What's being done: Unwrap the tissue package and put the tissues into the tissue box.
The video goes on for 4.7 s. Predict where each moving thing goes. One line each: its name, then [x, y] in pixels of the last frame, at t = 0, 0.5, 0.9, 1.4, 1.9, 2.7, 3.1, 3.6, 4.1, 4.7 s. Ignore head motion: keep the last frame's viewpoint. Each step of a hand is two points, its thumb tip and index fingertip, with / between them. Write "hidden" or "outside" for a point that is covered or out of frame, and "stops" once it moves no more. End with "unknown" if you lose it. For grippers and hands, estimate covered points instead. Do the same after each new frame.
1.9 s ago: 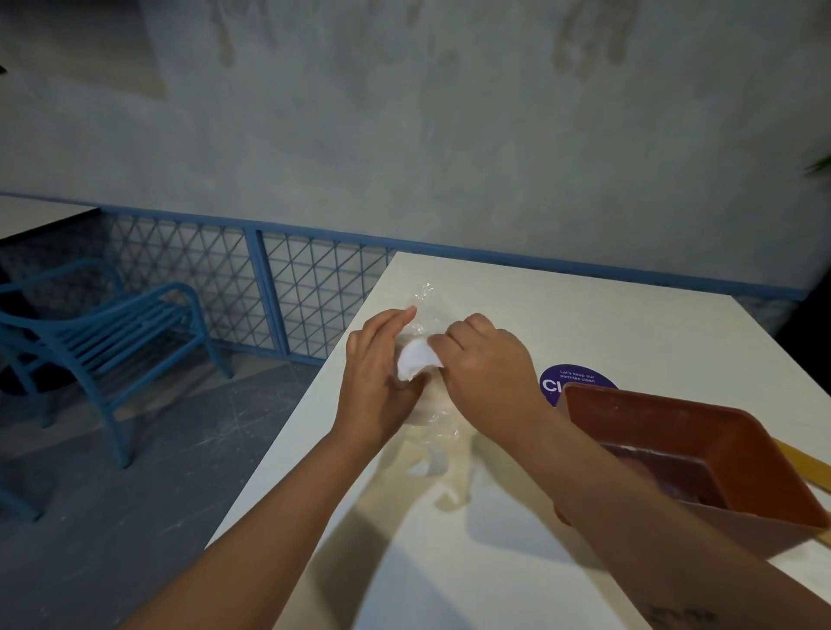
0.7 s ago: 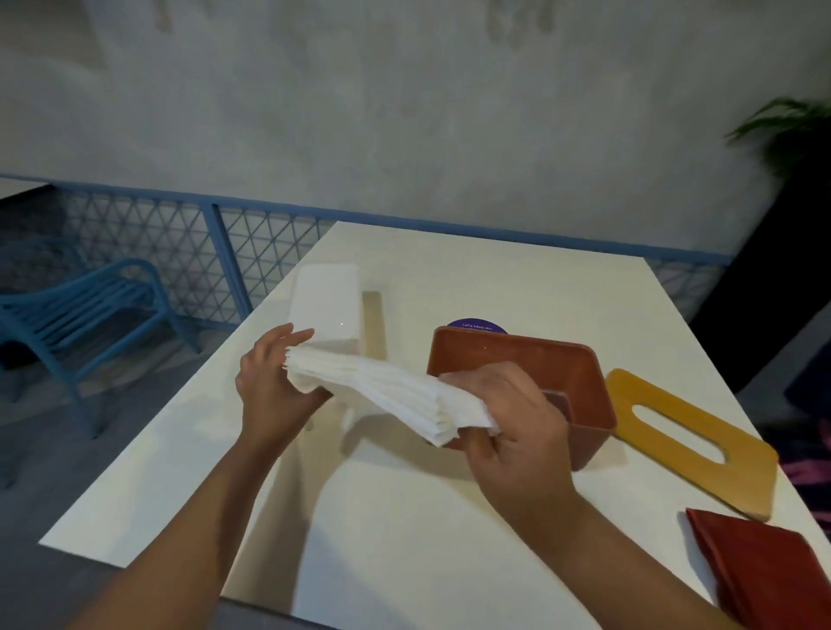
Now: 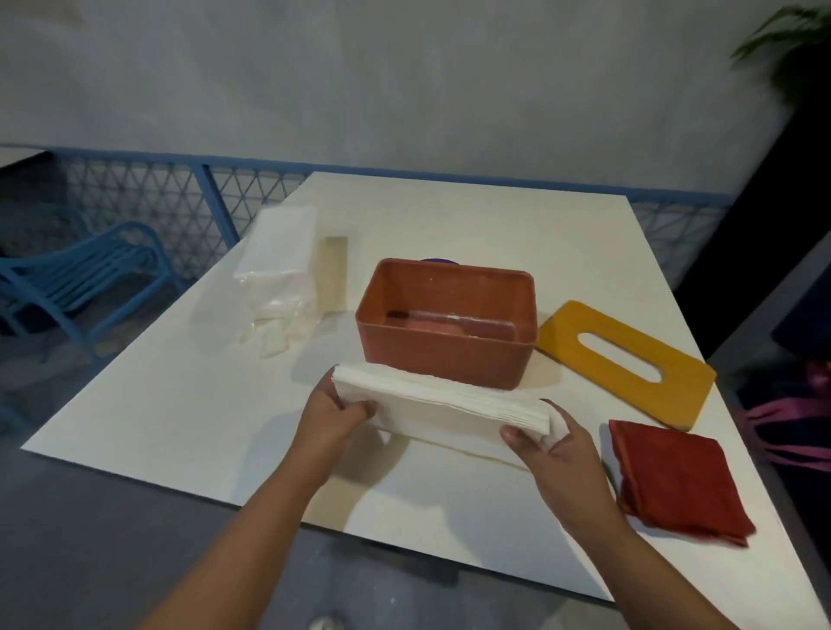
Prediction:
stack of white tissues: [444, 409] [454, 421] [450, 420] [451, 418] [455, 415] [459, 417] [453, 417] [439, 365] [452, 351] [455, 364]
left hand: [370, 405]/[369, 372] [380, 427]/[387, 373] [364, 411]/[378, 381] [378, 404]/[367, 376] [379, 402]/[370, 374] [406, 413]/[389, 364] [414, 416]/[398, 370] [433, 330]/[397, 254] [450, 347]/[418, 311] [465, 363]/[429, 331]
right hand: [497, 428]/[501, 407] [541, 454]/[512, 408] [540, 420]/[524, 410] [532, 415]/[503, 405] [544, 404]/[517, 400] [511, 466]/[522, 424] [503, 452]/[519, 397] [459, 360]/[466, 336] [459, 361]/[492, 311] [454, 381]/[476, 332]

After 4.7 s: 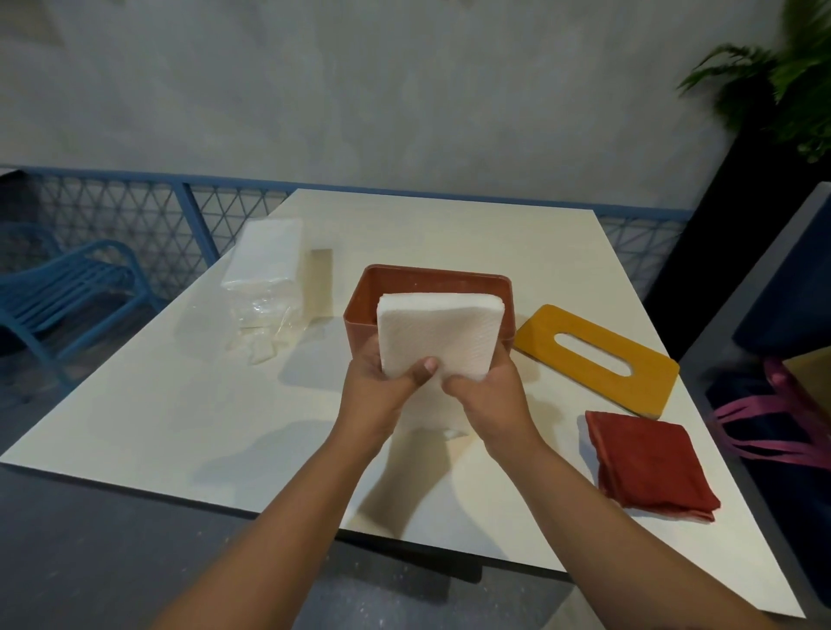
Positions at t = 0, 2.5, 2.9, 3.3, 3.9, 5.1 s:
stack of white tissues: [439, 353] [440, 329] [431, 325] stops
left hand: [447, 353]/[414, 326] [390, 310]/[394, 298] [361, 262]/[369, 258] [238, 288]/[231, 263] [244, 326]/[229, 284] [226, 267]/[226, 273]
right hand: [438, 373]/[458, 326] [479, 294]/[468, 294] [418, 267]/[413, 262] [296, 280]/[289, 273] [276, 305]/[274, 293] [269, 301]/[264, 302]

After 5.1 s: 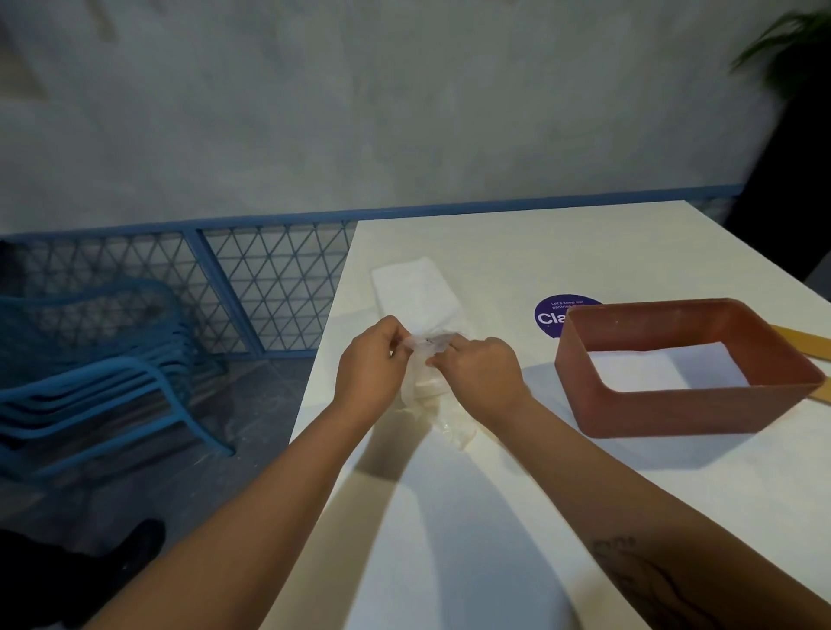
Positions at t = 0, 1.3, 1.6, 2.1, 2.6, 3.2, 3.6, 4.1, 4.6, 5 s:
clear plastic tissue package: [419, 322] [420, 320] [419, 320] [418, 319] [417, 317] [418, 319] [417, 318] [423, 317] [448, 348] [448, 348]
stack of white tissues: hidden hidden hidden [419, 318] [419, 317] [428, 349] [428, 351] [482, 408] [649, 483] [790, 527]
left hand: [407, 340]/[406, 346] [433, 376]/[408, 328] [431, 374]/[410, 327] [427, 377]/[400, 324] [431, 374]/[403, 326] [411, 368]/[394, 321] [410, 362]/[394, 321] [419, 368]/[378, 320] [555, 457]/[500, 387] [703, 535]/[632, 446]
right hand: [443, 368]/[441, 371] [449, 348]/[448, 358] [447, 357]/[446, 359] [446, 360]/[441, 359] [452, 358]/[433, 347] [441, 394]/[437, 386] [448, 390]/[435, 381] [527, 432]/[512, 422] [784, 531]/[785, 476] outside

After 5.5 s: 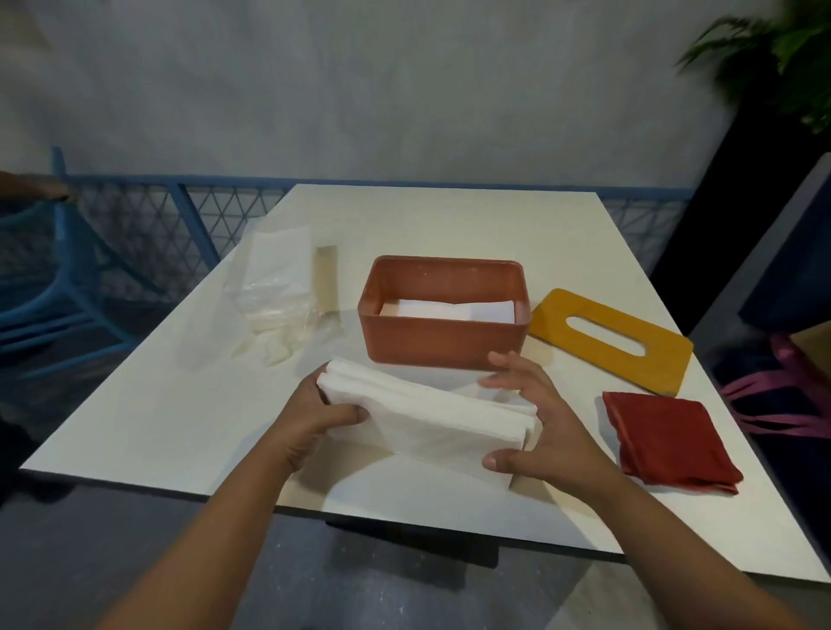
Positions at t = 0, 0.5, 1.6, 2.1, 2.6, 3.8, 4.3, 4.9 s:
stack of white tissues: [428, 418] [426, 401] [439, 385] [437, 390] [457, 254] [448, 311] stops
left hand: [367, 418]/[366, 375] [375, 408]/[367, 349] [397, 399]/[365, 348] [389, 396]/[365, 360] [393, 247]/[356, 212] [412, 315]/[412, 299] [408, 284]/[407, 267] [257, 324]/[221, 282]
right hand: [472, 461]/[475, 377] [469, 402]/[496, 368] [483, 403]/[509, 352] [483, 403]/[505, 362] [513, 257]/[557, 233] [486, 315]/[477, 302] [462, 292]/[460, 276] [273, 329]/[280, 316]

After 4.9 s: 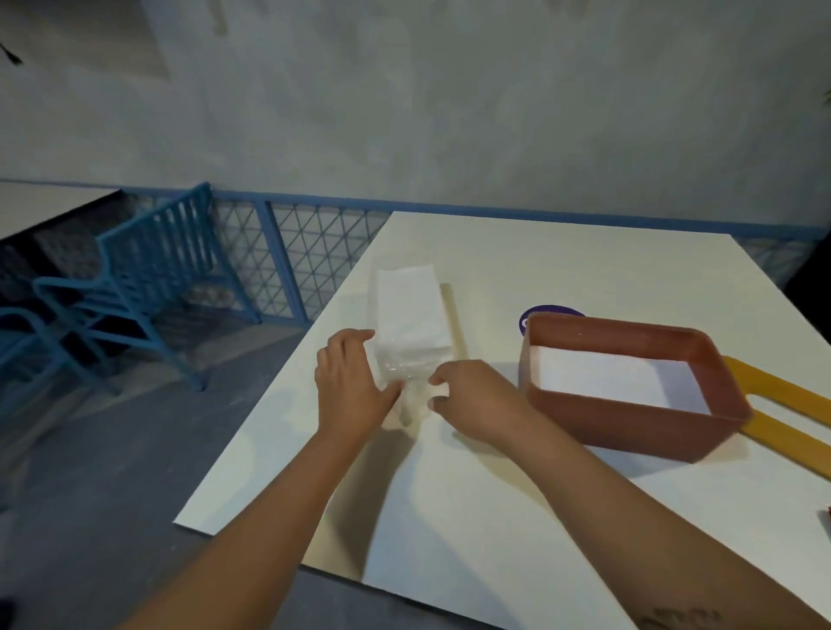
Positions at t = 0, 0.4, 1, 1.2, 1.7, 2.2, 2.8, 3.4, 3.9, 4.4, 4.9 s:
clear plastic tissue package: [413, 322] [402, 315] [400, 309] [401, 308] [401, 307] [401, 308] [395, 310] [417, 331] stops
stack of white tissues: hidden hidden hidden hidden hidden [393, 327] [391, 344] [483, 406] [609, 495] [633, 502] [645, 501]
left hand: [401, 379]/[368, 332] [385, 336]/[387, 322] [382, 362]/[377, 321] [378, 365]/[377, 321] [385, 363]/[379, 321] [374, 343]/[377, 312] [377, 334]/[388, 326] [423, 395]/[390, 325] [557, 478]/[519, 442] [595, 513]/[528, 439] [579, 482]/[537, 435]
right hand: [430, 393]/[429, 373] [415, 361]/[400, 337] [401, 380]/[395, 357] [405, 371]/[398, 355] [409, 356]/[395, 345] [389, 364]/[384, 364] [396, 380]/[392, 365] [531, 433]/[535, 413] [686, 495]/[697, 465] [682, 542]/[714, 469] [729, 522]/[745, 470]

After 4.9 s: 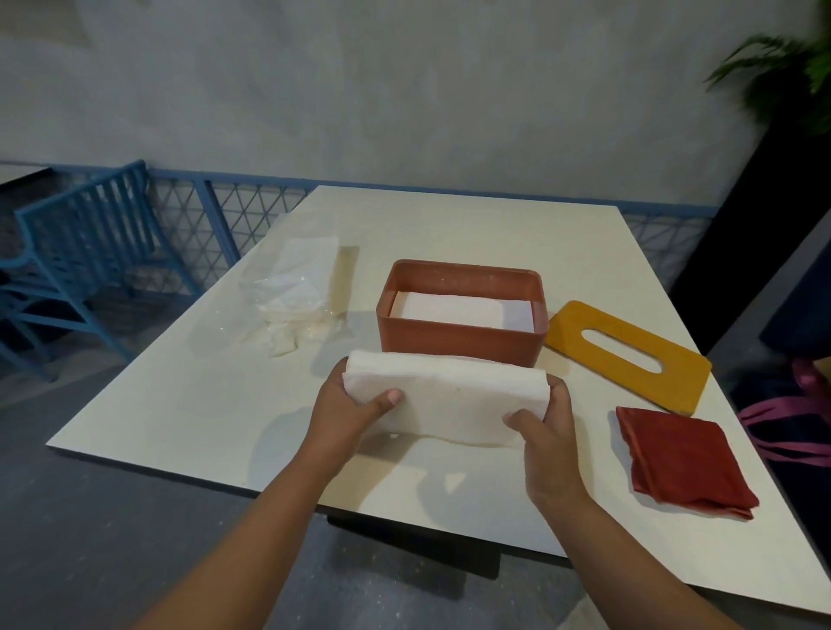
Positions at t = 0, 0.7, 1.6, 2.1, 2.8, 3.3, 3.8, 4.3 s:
stack of white tissues: [447, 397] [448, 391] [453, 380] [445, 417] [469, 265] [470, 291] [469, 301] [471, 306]
left hand: [400, 388]/[371, 352] [413, 404]/[388, 360] [404, 365]/[386, 341] [400, 387]/[387, 396] [398, 251]/[389, 263] [407, 272]/[391, 236] [406, 281]/[409, 250] [406, 281]/[413, 258]
right hand: [501, 405]/[522, 367] [491, 404]/[511, 358] [506, 395]/[511, 355] [501, 425]/[505, 409] [536, 261]/[573, 237] [526, 280]/[543, 258] [524, 287]/[533, 256] [533, 292]/[531, 280]

